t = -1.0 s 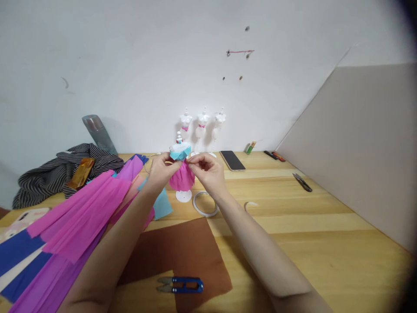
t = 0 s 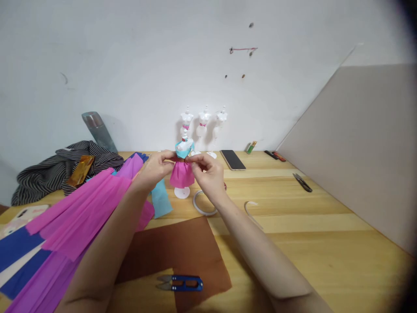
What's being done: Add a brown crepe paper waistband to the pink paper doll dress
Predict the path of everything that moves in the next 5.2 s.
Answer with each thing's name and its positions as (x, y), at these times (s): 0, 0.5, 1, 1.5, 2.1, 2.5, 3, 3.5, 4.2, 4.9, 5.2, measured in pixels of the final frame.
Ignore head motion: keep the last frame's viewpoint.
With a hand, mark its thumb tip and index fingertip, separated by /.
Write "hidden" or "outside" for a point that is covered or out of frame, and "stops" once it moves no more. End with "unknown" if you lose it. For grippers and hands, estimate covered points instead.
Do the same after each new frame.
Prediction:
left hand: (174, 167)/(186, 161) (184, 172)/(187, 159) (184, 164)/(184, 157) (182, 161)/(176, 162) (178, 159)/(173, 159) (175, 157)/(171, 158) (182, 161)/(174, 158) (185, 163)/(184, 153) (182, 168)/(185, 162) (179, 160)/(179, 156) (179, 158)/(178, 156)
right hand: (194, 165)/(188, 162) (194, 171)/(186, 164) (194, 170)/(188, 166) (193, 171)/(186, 167) (203, 166)/(196, 162) (210, 160)/(205, 157) (191, 162)/(188, 158) (191, 163)/(187, 158) (190, 165)/(185, 160) (197, 162)/(191, 158) (199, 162)/(191, 159)

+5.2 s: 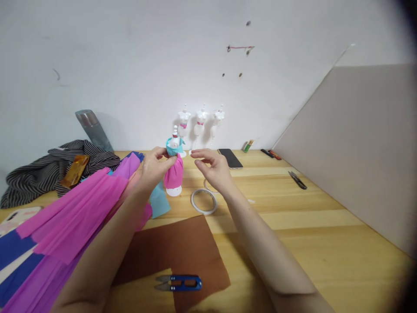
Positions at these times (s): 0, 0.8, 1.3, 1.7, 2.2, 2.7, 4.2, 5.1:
mini mannequin in pink and blue paper dress: (174, 165) (173, 165) (175, 166) (174, 166) (174, 166) hidden (186, 159) (186, 159)
white double-sided tape roll: (204, 201) (204, 201) (204, 201) (204, 201) (204, 201) (204, 201) (217, 186) (217, 191)
right hand: (197, 161)/(189, 158) (198, 169)/(191, 168) (192, 169)/(183, 165) (194, 167)/(187, 165) (196, 167)/(189, 165) (201, 176)/(195, 175) (209, 177)/(209, 176) (221, 168)/(215, 168)

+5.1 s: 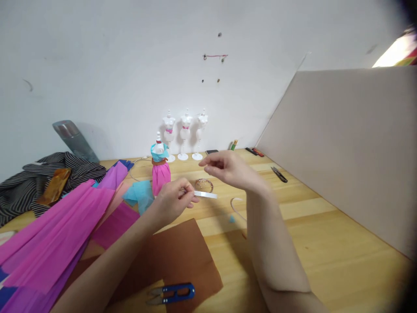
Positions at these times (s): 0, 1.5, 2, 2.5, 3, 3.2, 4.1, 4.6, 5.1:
white double-sided tape roll: (203, 194) (190, 188) (193, 186) (194, 187) (200, 178) (201, 180) (200, 177) (190, 169) (191, 204)
blue thread snips: (172, 293) (172, 293) (172, 293) (172, 293) (172, 293) (172, 293) (162, 304) (260, 196) (233, 198)
left hand: (195, 193)/(191, 196) (196, 198)/(200, 207) (197, 197)/(199, 205) (197, 197)/(199, 204) (180, 180)/(167, 187) (175, 178)/(164, 183) (172, 177)/(169, 175) (160, 173)/(155, 173) (161, 182)/(155, 191)
right hand: (204, 171)/(199, 172) (210, 195)/(209, 199) (208, 190)/(216, 194) (216, 193)/(220, 195) (232, 186)/(233, 186) (231, 193)/(232, 193) (169, 311)/(169, 294) (233, 205)/(230, 199) (222, 211)/(199, 207)

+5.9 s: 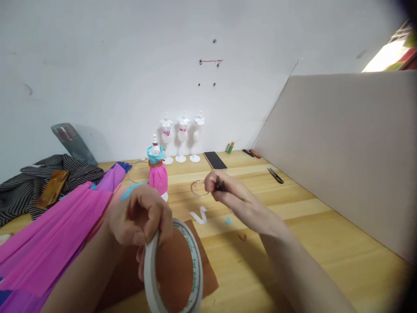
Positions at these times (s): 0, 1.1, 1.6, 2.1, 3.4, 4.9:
white double-sided tape roll: (174, 267) (170, 248) (176, 253) hidden (174, 256) (162, 220)
blue thread snips: (220, 187) (202, 213) (197, 213) (196, 217) (193, 214) hidden
left hand: (146, 245)/(138, 240) (147, 221)/(143, 222) (155, 235)/(151, 227) unknown
right hand: (213, 192)/(211, 195) (192, 210)/(207, 228) (186, 210)/(200, 226) (185, 213)/(197, 232) (183, 208)/(193, 225) unknown

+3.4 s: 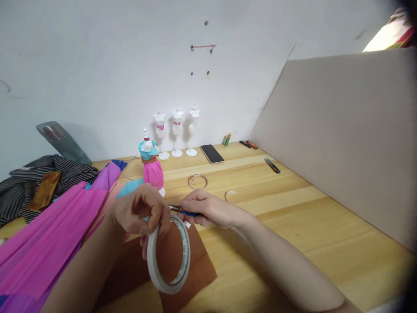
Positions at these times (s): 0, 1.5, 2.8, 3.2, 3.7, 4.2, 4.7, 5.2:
white double-sided tape roll: (169, 254) (153, 219) (178, 174) (182, 170) (187, 172) (188, 173) (188, 176) (189, 184)
blue thread snips: (186, 211) hidden (189, 181) (184, 185) (193, 190) (190, 188) (189, 190) (207, 206)
white strip of tape backing: (188, 224) hidden (210, 217) stops
left hand: (151, 231)/(146, 232) (129, 203)/(125, 205) (178, 174)/(182, 179) (178, 173)/(180, 179) (184, 180)/(183, 188) (184, 180)/(182, 190) (186, 180)/(183, 189) (192, 191)/(184, 195)

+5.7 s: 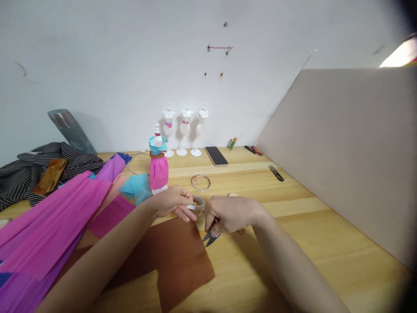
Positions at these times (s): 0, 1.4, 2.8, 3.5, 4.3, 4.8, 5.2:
white double-sided tape roll: (194, 205) (186, 207) stops
left hand: (199, 205)/(190, 204) (175, 172)/(167, 178) (154, 160)/(157, 158) (157, 164)/(159, 157) (159, 160)/(162, 153) stops
right hand: (214, 235)/(213, 245) (174, 175)/(175, 175) (173, 171)/(176, 174) (173, 171)/(176, 174) (173, 168)/(176, 172) stops

